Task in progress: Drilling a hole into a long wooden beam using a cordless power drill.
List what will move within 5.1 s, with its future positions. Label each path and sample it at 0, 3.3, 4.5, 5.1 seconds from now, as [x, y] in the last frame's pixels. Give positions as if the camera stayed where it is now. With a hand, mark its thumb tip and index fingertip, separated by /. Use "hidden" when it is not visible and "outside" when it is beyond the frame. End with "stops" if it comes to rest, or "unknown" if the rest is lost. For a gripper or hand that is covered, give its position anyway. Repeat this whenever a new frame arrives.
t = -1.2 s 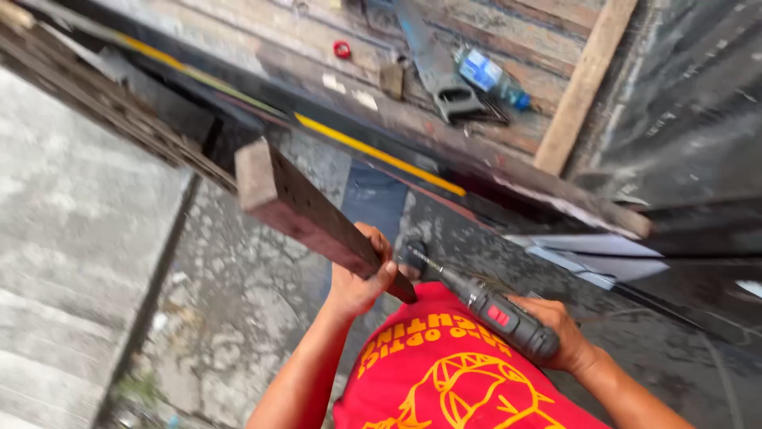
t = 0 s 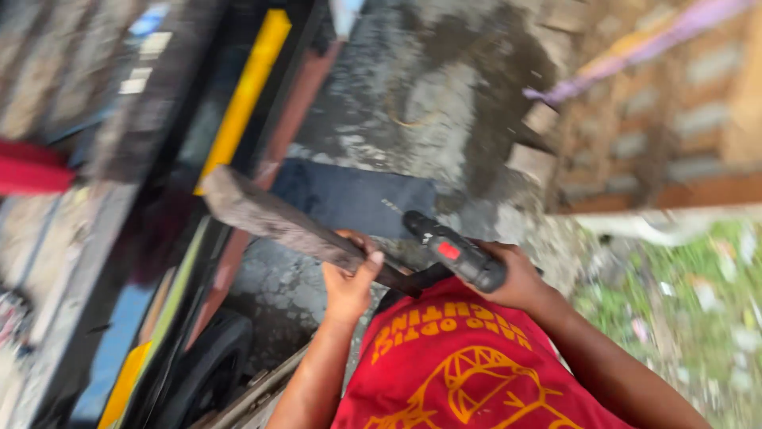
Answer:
long dark wooden beam: [312, 236] [707, 368] [568, 314] [544, 306]
black cordless drill: [457, 254] outside [665, 370] [629, 361]
left hand: [379, 258]/[360, 244] [725, 372]/[702, 357] [545, 304]/[542, 306] [532, 298]/[528, 303]
right hand: [463, 276]/[467, 242] outside [655, 382]/[658, 372] [621, 372]/[622, 369]

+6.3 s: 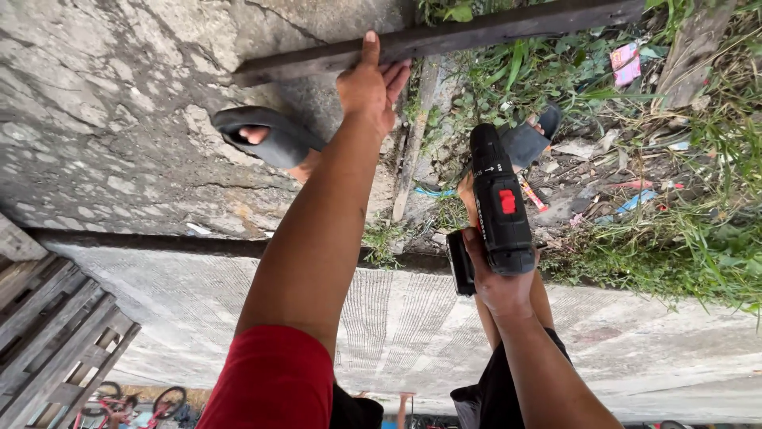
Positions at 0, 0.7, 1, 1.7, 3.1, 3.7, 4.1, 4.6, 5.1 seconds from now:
long dark wooden beam: [431, 40] [431, 71] [432, 74] [439, 71] [443, 62] stops
black cordless drill: [501, 205] [506, 192] [507, 196] [497, 197] [499, 161] [497, 158] [495, 157] [496, 155] [479, 158]
left hand: [371, 31]/[387, 46] [391, 58]/[397, 71] [384, 61]/[398, 88] [369, 89]/[374, 68] [521, 197]/[480, 138] [517, 195]/[472, 142] [516, 195]/[474, 139] [516, 191]/[471, 140] [496, 220]/[459, 166]
right hand: [465, 235]/[474, 229] [477, 237]/[491, 222] [471, 224]/[475, 222] [472, 225]/[490, 210] [472, 196]/[482, 179] [469, 199]/[481, 182] [468, 198]/[481, 179] [468, 197]/[486, 180] [459, 197]/[481, 173]

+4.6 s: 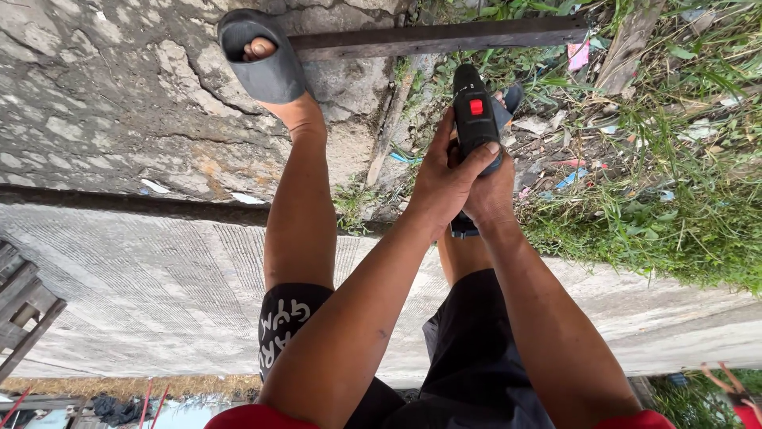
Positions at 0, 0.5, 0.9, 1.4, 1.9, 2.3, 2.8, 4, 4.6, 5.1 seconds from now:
black cordless drill: [476, 123] [460, 125] [450, 130] [445, 131] [453, 127] [456, 125] [459, 125] [466, 119] stops
left hand: [495, 150]/[455, 108] [477, 175]/[443, 132] [470, 179]/[443, 137] [471, 174]/[432, 121] [488, 182]/[438, 116] [489, 178]/[438, 115] [496, 177]/[442, 112] [505, 170]/[445, 105] [505, 165]/[449, 100] [506, 164]/[455, 98]
right hand: [449, 160]/[463, 147] [439, 161]/[458, 141] [420, 163]/[438, 149] [429, 158]/[452, 131] [430, 159]/[455, 135] [434, 162]/[456, 137] [437, 160]/[454, 137] [451, 150]/[456, 144] [445, 157]/[459, 146] [446, 154]/[460, 146]

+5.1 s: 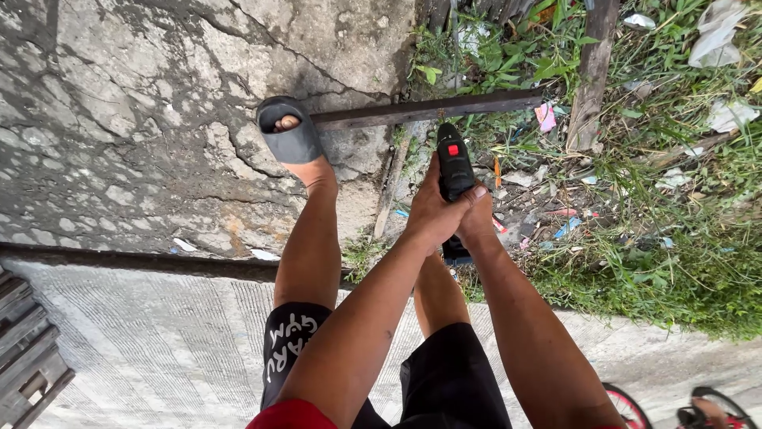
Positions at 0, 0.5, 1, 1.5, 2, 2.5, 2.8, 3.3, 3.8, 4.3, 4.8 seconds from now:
right hand: [442, 197]/[453, 190] [447, 192]/[453, 188] [450, 191]/[454, 189] [459, 182]/[454, 184] [448, 194]/[454, 192] [449, 199]/[453, 200] [451, 193]/[449, 195] [452, 187]/[453, 190] [450, 191]/[452, 190] [458, 188]/[453, 192] [459, 188]/[454, 191]

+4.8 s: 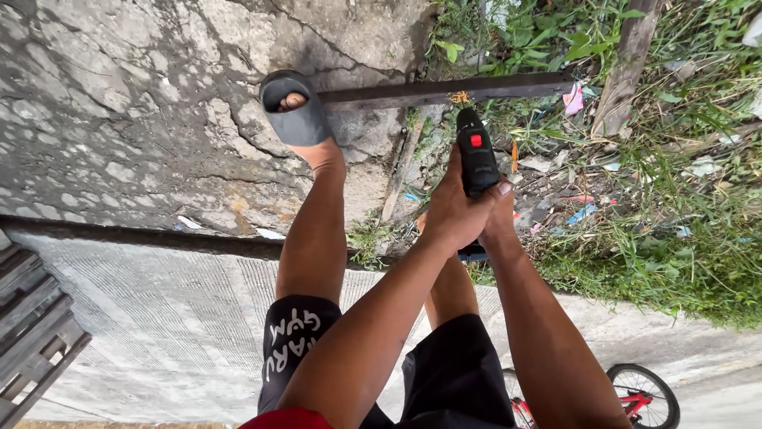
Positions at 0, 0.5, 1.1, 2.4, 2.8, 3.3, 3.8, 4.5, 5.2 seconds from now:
long dark wooden beam: [433, 93] [433, 93] [433, 93] [433, 93] [433, 93] [421, 98] [426, 68] [420, 97] [432, 98]
black cordless drill: [476, 153] [473, 144] [507, 189] [496, 185] [488, 174] [477, 262] [479, 261] [473, 252] [474, 168]
left hand: [508, 187]/[454, 137] [505, 180]/[452, 131] [519, 236]/[460, 172] [467, 192]/[457, 173] [485, 191]/[446, 159] [375, 109]/[377, 86] [430, 83]/[405, 62] [370, 116]/[373, 96] [454, 174]/[435, 155]
right hand: [474, 176]/[469, 178] [465, 175]/[468, 175] [488, 216]/[488, 200] [473, 212]/[478, 195] [462, 203]/[467, 197] [453, 280]/[459, 269] [456, 282]/[459, 279] [452, 274]/[458, 270] [454, 199]/[462, 193]

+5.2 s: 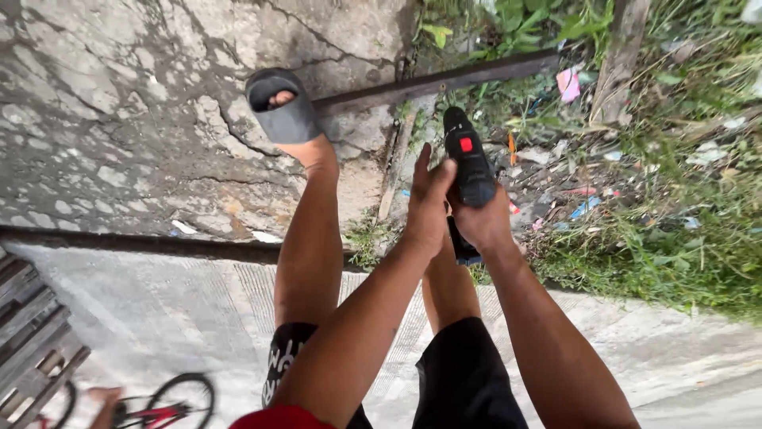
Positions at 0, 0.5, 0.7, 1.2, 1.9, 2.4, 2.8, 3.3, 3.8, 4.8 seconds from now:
black cordless drill: [468, 157] [462, 145] [458, 145] [458, 141] [460, 132] [460, 123] [456, 128] [465, 139] [466, 136] [465, 121]
left hand: [447, 163]/[428, 148] [482, 165]/[437, 129] [479, 162]/[434, 130] [483, 158]/[433, 129] [492, 145]/[435, 117] [487, 131]/[434, 109] [478, 143]/[427, 115] [492, 159]/[432, 124] [492, 155]/[433, 120] [488, 133]/[434, 108]
right hand: [449, 191]/[457, 184] [446, 184]/[463, 173] [444, 188]/[468, 174] [442, 190]/[460, 171] [444, 181]/[454, 162] [451, 169]/[460, 157] [440, 164]/[447, 146] [467, 158]/[453, 148] [461, 162]/[453, 155] [483, 138]/[464, 142]

